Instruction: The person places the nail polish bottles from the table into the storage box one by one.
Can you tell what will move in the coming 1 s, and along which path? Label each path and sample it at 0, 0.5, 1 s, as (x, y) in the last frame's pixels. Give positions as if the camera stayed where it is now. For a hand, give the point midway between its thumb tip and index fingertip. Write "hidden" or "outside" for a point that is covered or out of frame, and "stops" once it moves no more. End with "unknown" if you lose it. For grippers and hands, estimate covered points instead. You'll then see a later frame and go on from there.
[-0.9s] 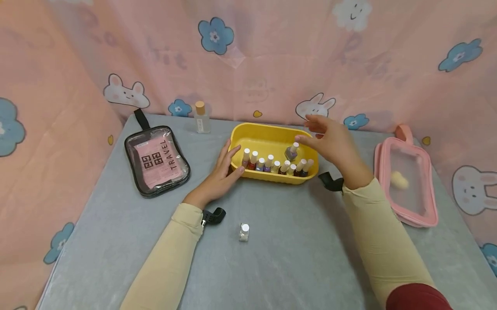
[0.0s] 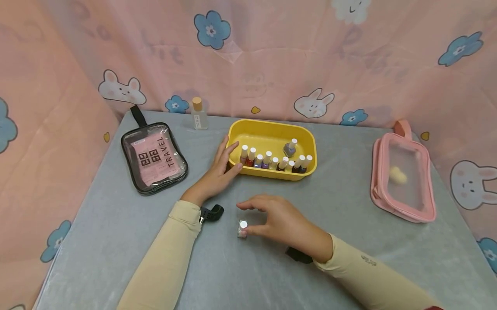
clear silvery nail polish bottle: (242, 229) (242, 229) (273, 168)
right hand: (246, 219) (247, 228) (281, 167)

